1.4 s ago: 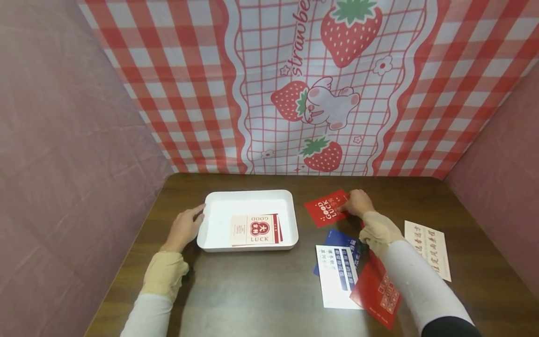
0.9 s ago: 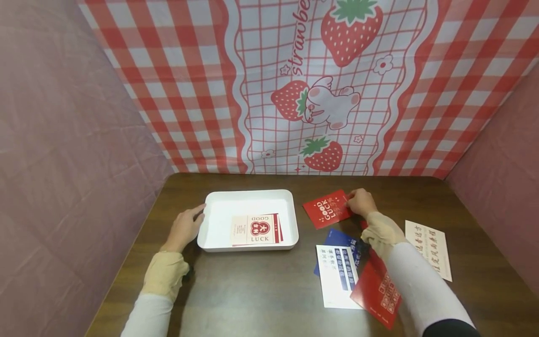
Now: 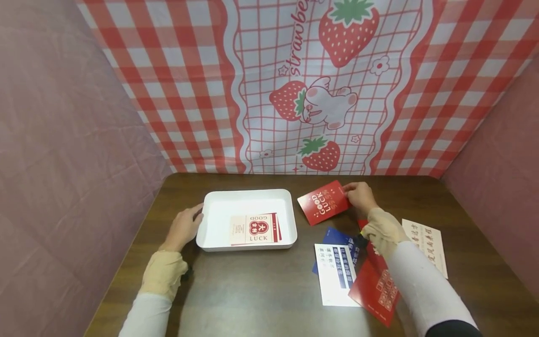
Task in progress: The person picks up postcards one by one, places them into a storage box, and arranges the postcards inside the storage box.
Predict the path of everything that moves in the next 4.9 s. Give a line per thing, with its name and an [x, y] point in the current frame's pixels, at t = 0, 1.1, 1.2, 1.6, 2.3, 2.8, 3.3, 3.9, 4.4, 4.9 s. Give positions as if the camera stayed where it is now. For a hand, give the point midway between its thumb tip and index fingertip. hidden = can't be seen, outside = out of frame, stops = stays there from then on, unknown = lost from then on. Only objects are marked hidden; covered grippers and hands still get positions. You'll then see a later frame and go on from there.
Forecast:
red GOOD LUCK postcard: [323, 202] [326, 186] [326, 186] [324, 183] [311, 181] [303, 183] [293, 189] [282, 196] [273, 205] [269, 216]
right hand: [348, 193] [351, 178] [351, 177] [349, 175] [338, 175] [331, 179] [320, 186] [310, 194] [301, 202] [294, 208]

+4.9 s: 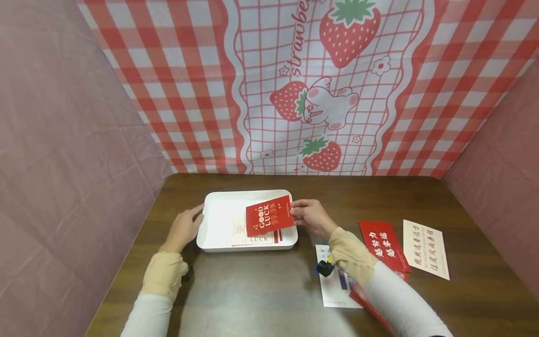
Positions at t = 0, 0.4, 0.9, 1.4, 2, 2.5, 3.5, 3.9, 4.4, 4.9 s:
red GOOD LUCK postcard: [269, 216] [268, 223] [257, 230] stops
right hand: [294, 209] [293, 213] [293, 215] [295, 215] [303, 217] [305, 219] [312, 233] [315, 238] [321, 243] [324, 253]

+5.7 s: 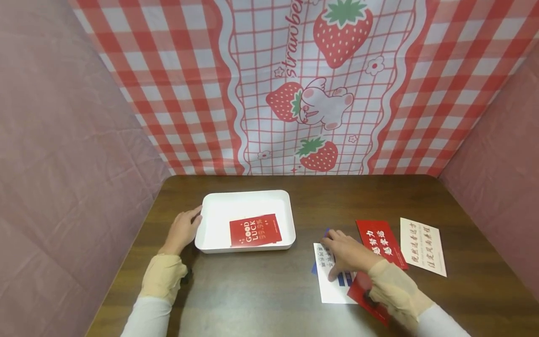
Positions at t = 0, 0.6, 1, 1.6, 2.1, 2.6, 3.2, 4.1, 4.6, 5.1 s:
white postcard with blue stripes: [336, 273] [337, 273] [337, 274] [337, 271] [334, 268] [329, 266] [320, 260] [303, 231] [297, 216] [290, 211]
right hand: [327, 259] [328, 258] [327, 252] [329, 242] [330, 238] [330, 234] [331, 229] [329, 215] [326, 206] [320, 203]

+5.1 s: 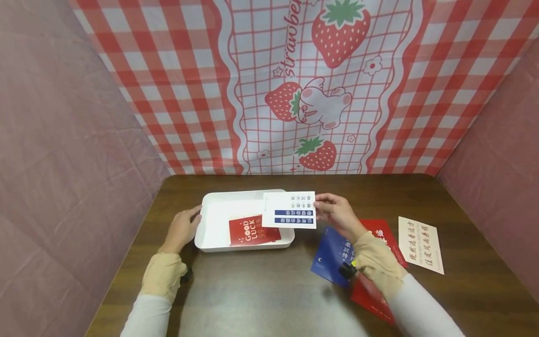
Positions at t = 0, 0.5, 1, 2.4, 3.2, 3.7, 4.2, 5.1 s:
white postcard with blue stripes: [289, 210] [277, 215] [266, 223] [256, 231] stops
right hand: [318, 202] [304, 205] [291, 209] [306, 216] [316, 225] [324, 233] [330, 240] [335, 242]

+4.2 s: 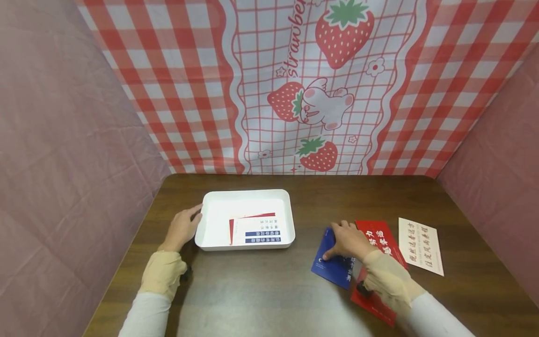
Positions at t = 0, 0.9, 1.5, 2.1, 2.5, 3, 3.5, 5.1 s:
dark blue postcard: [335, 257] [334, 259] [333, 260] [333, 260] [334, 260] [332, 260] [330, 259] [324, 249]
right hand: [331, 240] [336, 242] [337, 241] [339, 234] [341, 232] [340, 231] [340, 230] [340, 224]

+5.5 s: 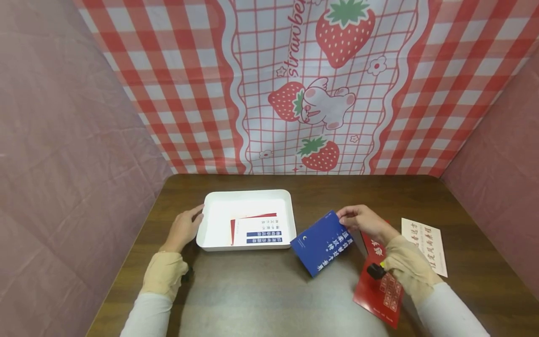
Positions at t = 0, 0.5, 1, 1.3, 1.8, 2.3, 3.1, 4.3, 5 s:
dark blue postcard: [322, 242] [316, 228] [311, 216] [305, 212] [293, 211] [277, 213] [264, 225] [259, 229] [259, 229]
right hand: [341, 220] [340, 212] [338, 204] [332, 202] [320, 202] [304, 205] [292, 210] [302, 213] [311, 221]

